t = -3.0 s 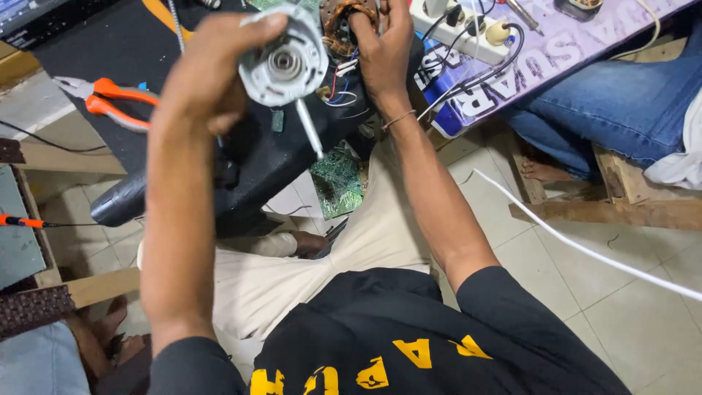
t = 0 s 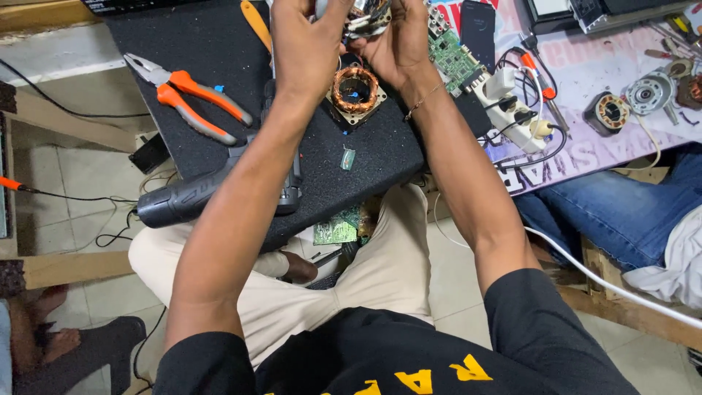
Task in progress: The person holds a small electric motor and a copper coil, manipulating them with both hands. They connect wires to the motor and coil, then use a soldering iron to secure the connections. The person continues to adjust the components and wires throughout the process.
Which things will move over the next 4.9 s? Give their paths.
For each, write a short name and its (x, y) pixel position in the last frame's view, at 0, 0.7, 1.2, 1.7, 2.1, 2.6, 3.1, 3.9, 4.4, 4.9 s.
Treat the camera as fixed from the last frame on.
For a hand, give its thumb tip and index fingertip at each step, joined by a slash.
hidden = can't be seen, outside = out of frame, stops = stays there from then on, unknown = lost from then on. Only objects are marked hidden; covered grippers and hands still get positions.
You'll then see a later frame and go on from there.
grey metal motor cover with rod: (331, 7) (370, 15) (369, 21) (357, 16) (358, 9) outside (348, 3) (347, 4) (354, 11) (361, 16)
motor stator with copper windings and white leads: (369, 15) (373, 44) (367, 42) (361, 40) (371, 34) (364, 23) (369, 28) (361, 33) hidden hidden
left hand: outside/(329, 17) (355, 38)/(359, 7) unknown
right hand: outside outside/(353, 4) outside outside outside/(354, 5) outside outside outside outside outside

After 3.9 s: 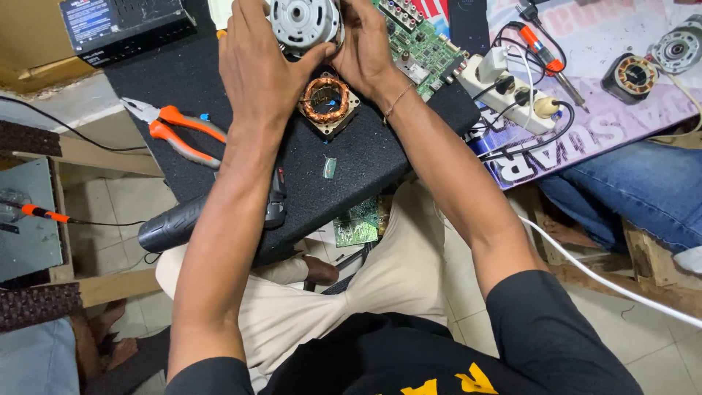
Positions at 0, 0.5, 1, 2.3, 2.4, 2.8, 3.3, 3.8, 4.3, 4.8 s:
grey metal motor cover with rod: (302, 20) (309, 26) (315, 30) (337, 17) (336, 18) (332, 12) (325, 6) (330, 8) (332, 11) (330, 14)
left hand: (330, 44)/(264, 1) (324, 54)/outside (320, 62)/outside (329, 52)/(293, 16) (328, 49)/(291, 13) (328, 44)/(288, 10) (323, 38)/(285, 13) (305, 21)/(291, 3) (294, 13)/(295, 17) (301, 16)/(287, 13)

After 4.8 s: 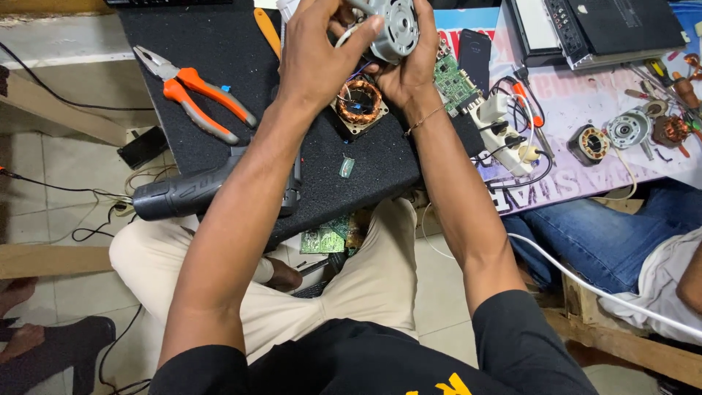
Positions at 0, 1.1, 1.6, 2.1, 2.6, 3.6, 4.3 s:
grey metal motor cover with rod: (393, 25) (337, 8) (337, 10) (340, 15) (347, 13) (360, 18) (374, 29)
motor stator with copper windings and white leads: (374, 55) (376, 33) (382, 31) (374, 35) (368, 36) (356, 44) (356, 47)
left hand: (375, 19)/(361, 13) outside outside outside outside outside outside/(327, 11)
right hand: outside/(371, 7) (383, 16)/(375, 6) (394, 12)/(379, 6) (367, 28)/(372, 6) (365, 36)/outside (394, 17)/(363, 10) (404, 9)/(367, 8)

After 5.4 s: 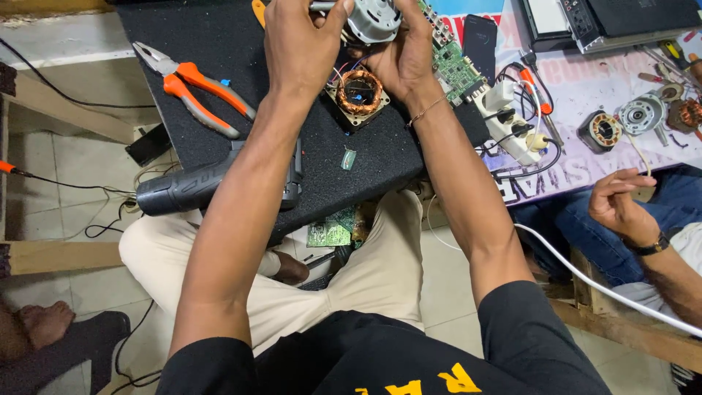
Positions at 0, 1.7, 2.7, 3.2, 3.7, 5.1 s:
grey metal motor cover with rod: (372, 19) (368, 29) stops
left hand: (348, 0)/(327, 6) (339, 5)/(318, 23) (347, 9)/(323, 24) (353, 12)/(328, 26) (354, 12)/(325, 30) (360, 13)/(325, 32)
right hand: outside (380, 7)/outside (380, 6)/outside (382, 4)/outside (387, 4)/(363, 0) outside

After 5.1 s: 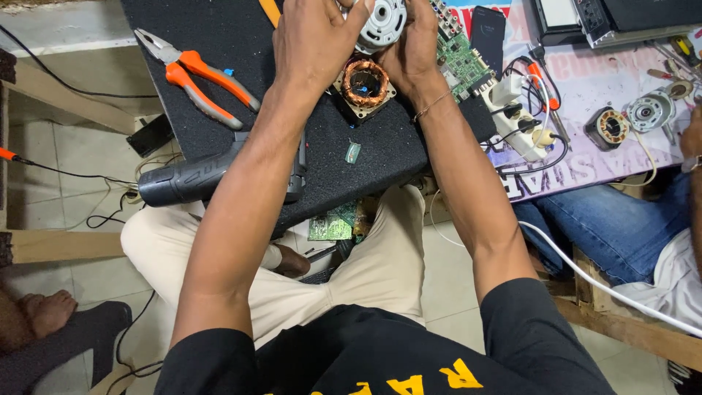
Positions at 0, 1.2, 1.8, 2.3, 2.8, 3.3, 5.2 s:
left hand: (370, 1)/(333, 20) (359, 3)/(328, 20) (359, 1)/(326, 24) outside/(320, 23) outside/(324, 30) (357, 12)/(324, 41) (354, 12)/(355, 22)

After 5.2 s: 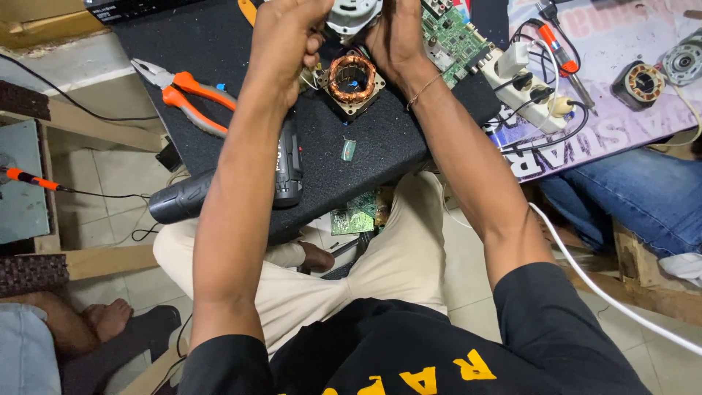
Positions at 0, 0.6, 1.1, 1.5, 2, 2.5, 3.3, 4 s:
grey metal motor cover with rod: (352, 12) (308, 0) (308, 1) outside outside outside stops
motor stator with copper windings and white leads: (349, 35) (352, 11) (353, 14) (356, 11) (356, 13) (358, 11) (352, 12) (345, 12)
left hand: (327, 3)/(330, 14) outside/(294, 4) outside/(292, 10) outside/(307, 8) outside/(338, 3) outside/(320, 4) outside/(311, 10) outside/(307, 9)
right hand: outside outside outside outside outside outside (345, 5)/outside (353, 12)/(365, 5)

